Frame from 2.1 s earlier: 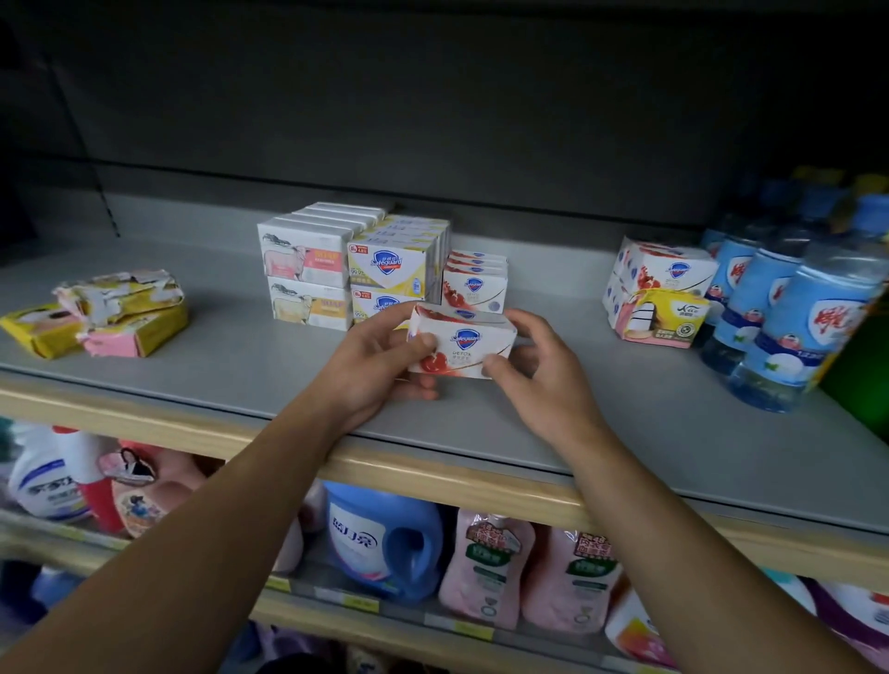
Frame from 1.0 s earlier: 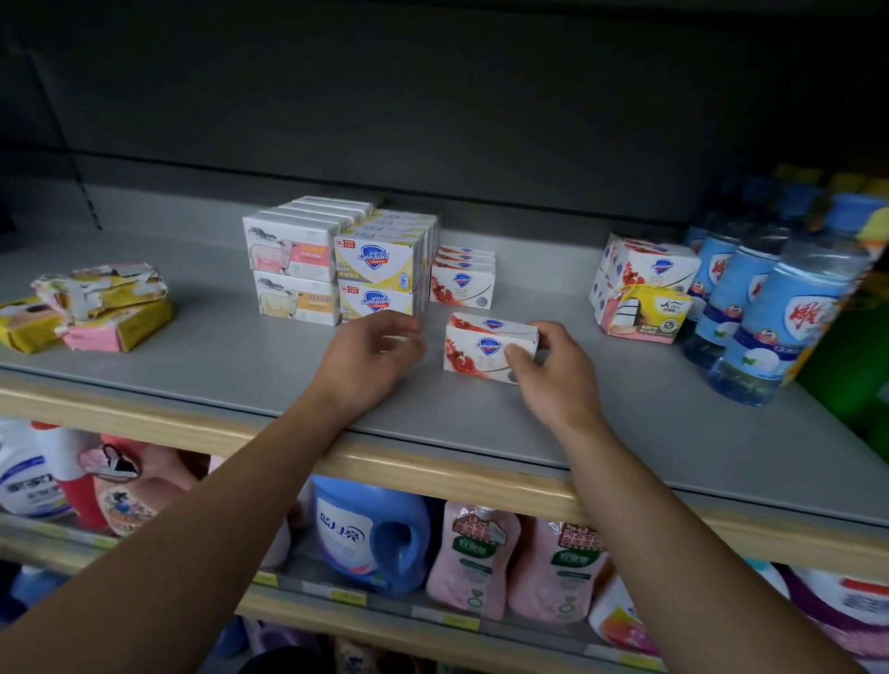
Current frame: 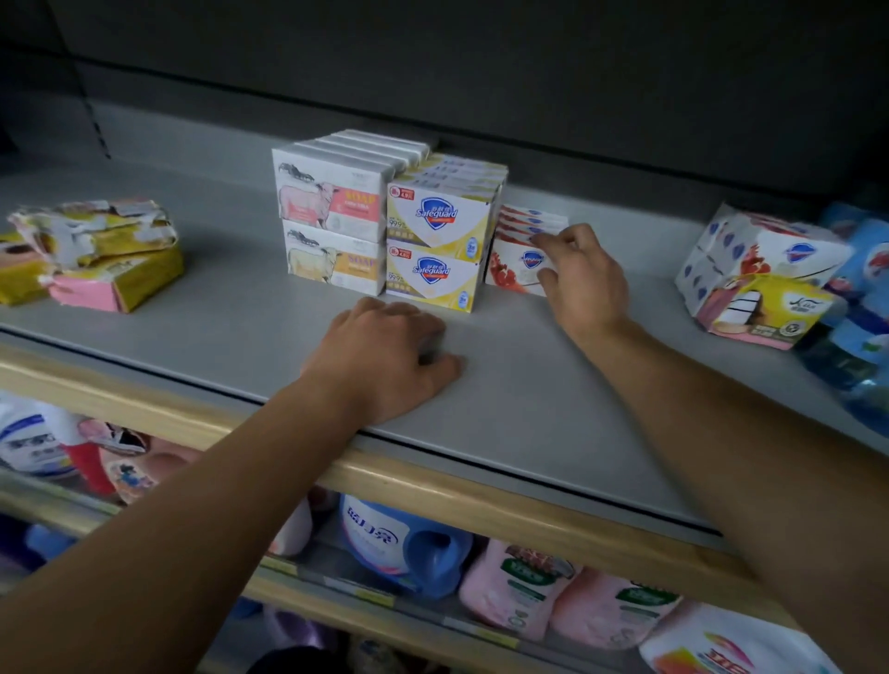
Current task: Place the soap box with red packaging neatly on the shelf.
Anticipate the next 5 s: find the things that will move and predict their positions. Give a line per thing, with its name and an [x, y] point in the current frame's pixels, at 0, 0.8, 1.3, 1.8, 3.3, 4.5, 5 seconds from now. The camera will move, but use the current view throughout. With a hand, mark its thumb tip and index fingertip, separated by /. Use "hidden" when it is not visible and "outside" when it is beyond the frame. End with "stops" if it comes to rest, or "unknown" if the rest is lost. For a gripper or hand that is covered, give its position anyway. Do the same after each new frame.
crumpled yellow and pink soap pack: [764, 311] [764, 311] [764, 311] [767, 312] [615, 358] [494, 355] [142, 199]
left hand: [460, 356]/[434, 342] [470, 355]/[458, 326] [729, 358]/[714, 323] [767, 315]/[750, 268] [589, 379]/[593, 328] [453, 323]/[446, 343] [131, 368]/[152, 343]
right hand: [549, 272]/[539, 235] [674, 383]/[683, 343] [822, 452]/[818, 420] [823, 451]/[816, 418] [633, 381]/[666, 342] [481, 402]/[508, 294] [122, 232]/[176, 165]

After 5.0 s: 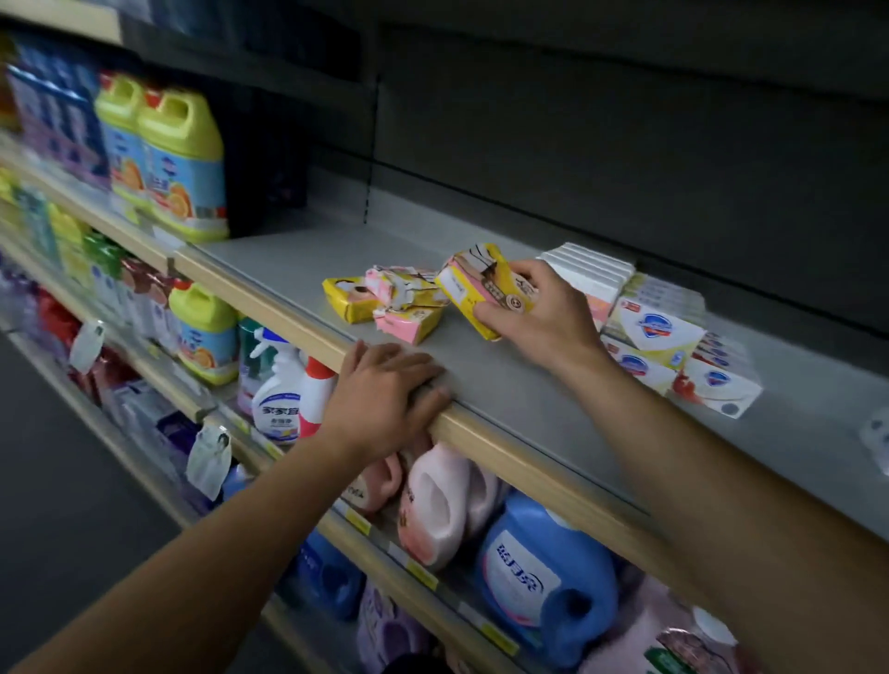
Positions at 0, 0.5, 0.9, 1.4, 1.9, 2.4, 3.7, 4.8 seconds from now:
crumpled yellow and pink soap pack: [485, 288] [397, 265] [411, 266] stops
white and red soap box: outside outside outside outside outside outside [787, 460] [795, 462]
left hand: [446, 389]/[437, 373] [438, 390]/[438, 369] [439, 391]/[441, 370] [664, 447]/[658, 412] outside outside [779, 471]/[767, 430] [747, 425]/[755, 436]
right hand: [475, 307]/[502, 268] [400, 256]/[416, 247] [436, 281]/[452, 260] [812, 531]/[815, 501] outside outside [831, 467]/[794, 480] [815, 498]/[864, 439]

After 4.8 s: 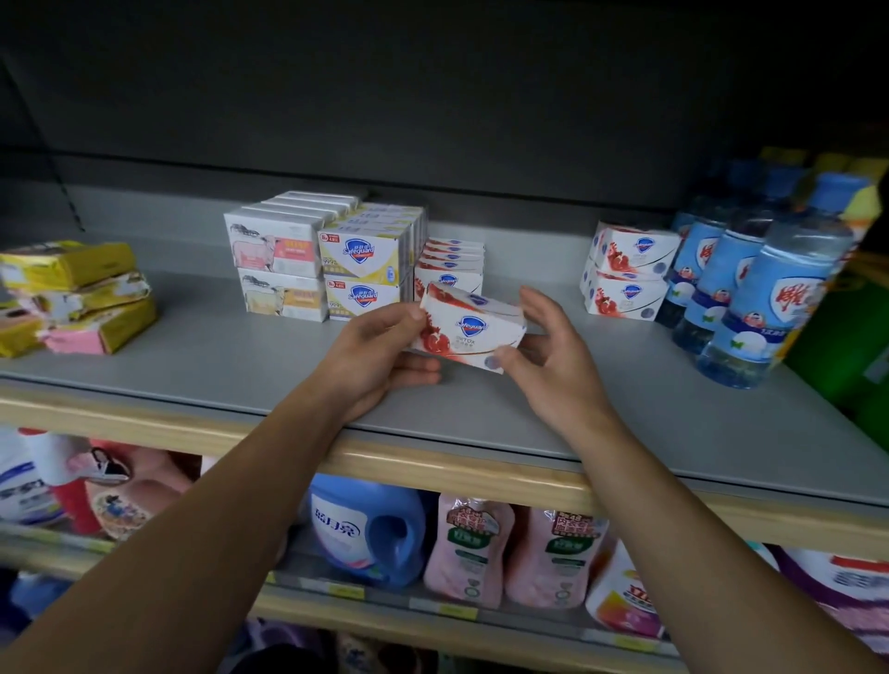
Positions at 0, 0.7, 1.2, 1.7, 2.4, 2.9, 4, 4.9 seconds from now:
white and red soap box: [469, 331] [465, 327] [478, 351] [463, 337] [438, 295] stops
white and red soap box: [625, 297] [625, 297] [625, 297] [625, 297] [625, 297] [625, 297] [621, 297] [534, 352]
left hand: [424, 313]/[434, 320] [440, 336]/[442, 305] [440, 350]/[437, 333] [399, 368]/[374, 367] [396, 370]/[385, 357] [389, 365]/[386, 347] [613, 303]/[605, 269] [507, 345]/[510, 331]
right hand: [495, 354]/[511, 291] [494, 353]/[495, 310] [511, 341]/[509, 319] [485, 341]/[473, 302] [456, 302]/[449, 271] [520, 353]/[529, 317] [645, 388]/[655, 370] [565, 400]/[579, 297]

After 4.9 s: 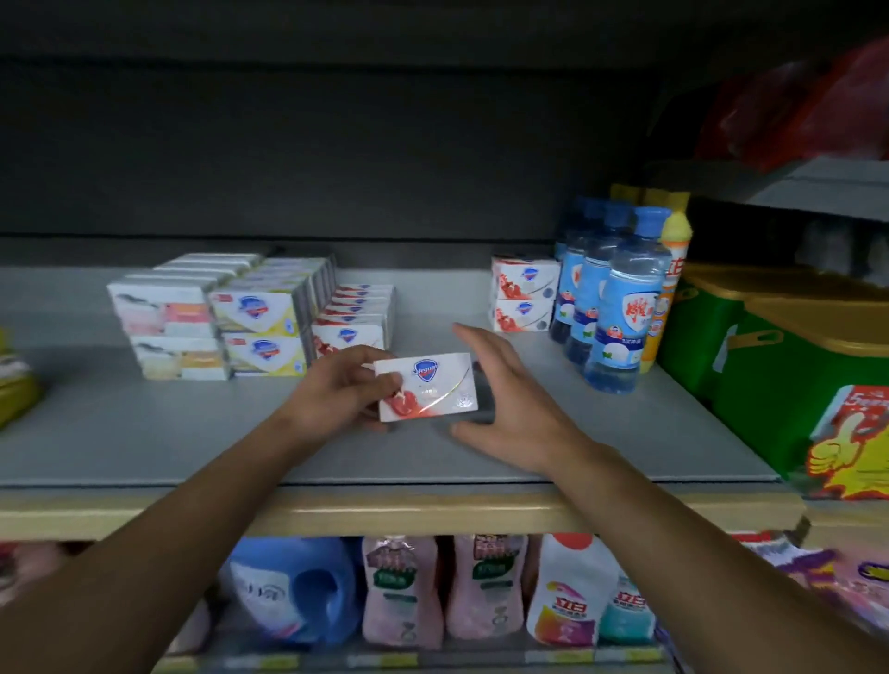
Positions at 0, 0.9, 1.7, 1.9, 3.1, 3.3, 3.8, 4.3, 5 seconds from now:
white and red soap box: [426, 385] [384, 389] [352, 379] [356, 367] [338, 351] stops
white and red soap box: [526, 278] [526, 278] [526, 278] [526, 278] [526, 278] [526, 278] [527, 279] [512, 298] [401, 373]
left hand: [397, 382]/[400, 368] [321, 364]/[335, 386] [328, 395]/[323, 356] [310, 373]/[308, 353] [416, 347]/[412, 322] [480, 323]/[471, 301] [519, 288]/[507, 259] [498, 306]/[492, 278] [359, 335]/[374, 389]
right hand: [453, 427]/[455, 331] [412, 374]/[395, 362] [382, 403]/[371, 365] [382, 383]/[383, 347] [510, 381]/[523, 355] [528, 392]/[537, 378] [530, 389]/[538, 377] [528, 390]/[540, 358] [434, 352]/[423, 379]

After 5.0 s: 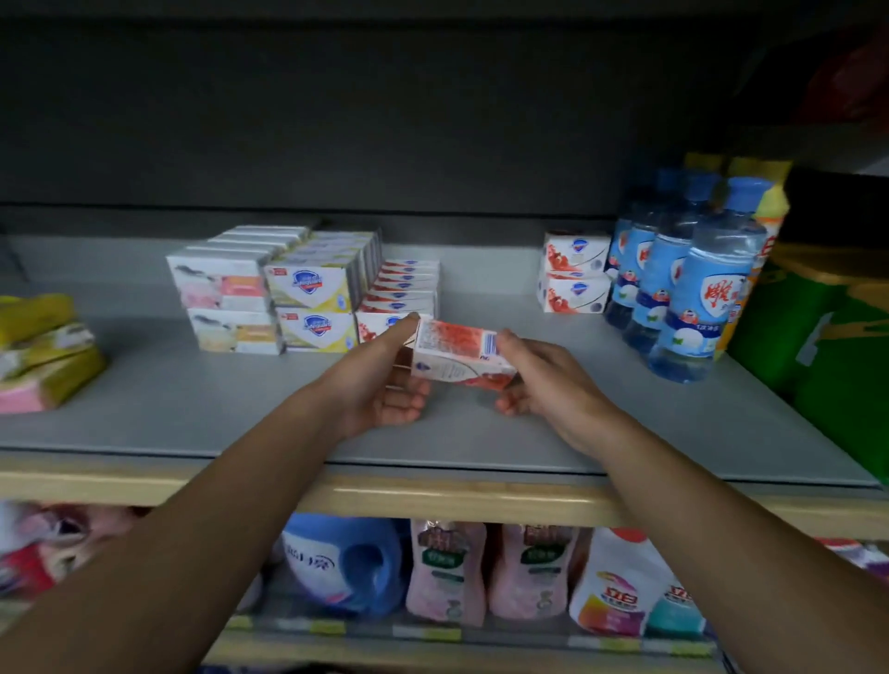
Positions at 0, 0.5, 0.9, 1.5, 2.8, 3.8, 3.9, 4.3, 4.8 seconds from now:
white and red soap box: [463, 354] [419, 344] [427, 265] [401, 265] [403, 255] stops
white and red soap box: [574, 295] [574, 295] [574, 295] [574, 295] [575, 296] [473, 358] [467, 357] [442, 353] [428, 323]
left hand: [419, 314]/[434, 370] [391, 357]/[390, 304] [359, 368]/[355, 351] [371, 377]/[363, 360] [567, 300]/[551, 272] [424, 313]/[442, 378] [417, 316]/[431, 376] [410, 367]/[407, 324] [367, 362]/[352, 321]
right hand: [496, 334]/[481, 361] [456, 350]/[449, 318] [461, 259]/[460, 240] [427, 261]/[431, 233] [576, 374]/[578, 355] [508, 326]/[487, 374] [495, 337]/[478, 365] [474, 361]/[474, 317] [464, 326]/[459, 290]

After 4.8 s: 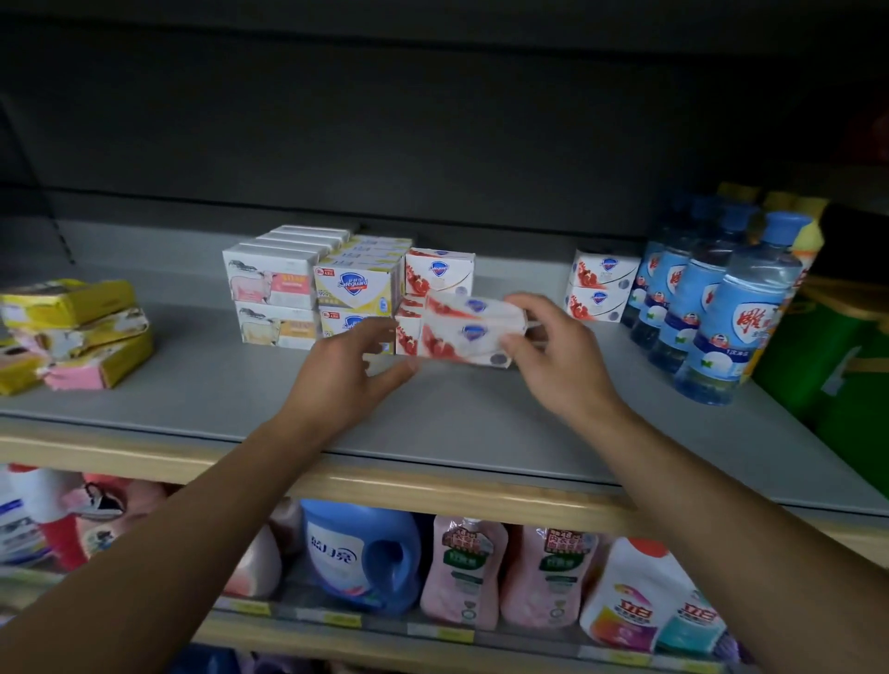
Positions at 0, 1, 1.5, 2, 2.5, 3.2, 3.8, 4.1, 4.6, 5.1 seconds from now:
white and red soap box: [472, 331] [438, 278] stops
white and red soap box: [606, 270] [606, 270] [606, 270] [609, 272] [609, 279] [488, 362] [466, 380] [450, 383] [436, 282] [430, 286]
left hand: [412, 364]/[398, 324] [409, 387]/[402, 358] [571, 308]/[562, 287] [597, 280]/[579, 270] [588, 282]/[579, 259] [448, 334]/[450, 389] [419, 391]/[424, 350] [411, 394]/[407, 354] [389, 398]/[369, 385] [386, 399]/[373, 378]
right hand: [506, 336]/[503, 301] [497, 310]/[509, 281] [590, 384]/[597, 369] [592, 382]/[599, 366] [590, 385]/[604, 355] [515, 343]/[499, 355] [499, 403]/[497, 358] [481, 400]/[479, 358] [467, 278]/[466, 258] [446, 289]/[457, 260]

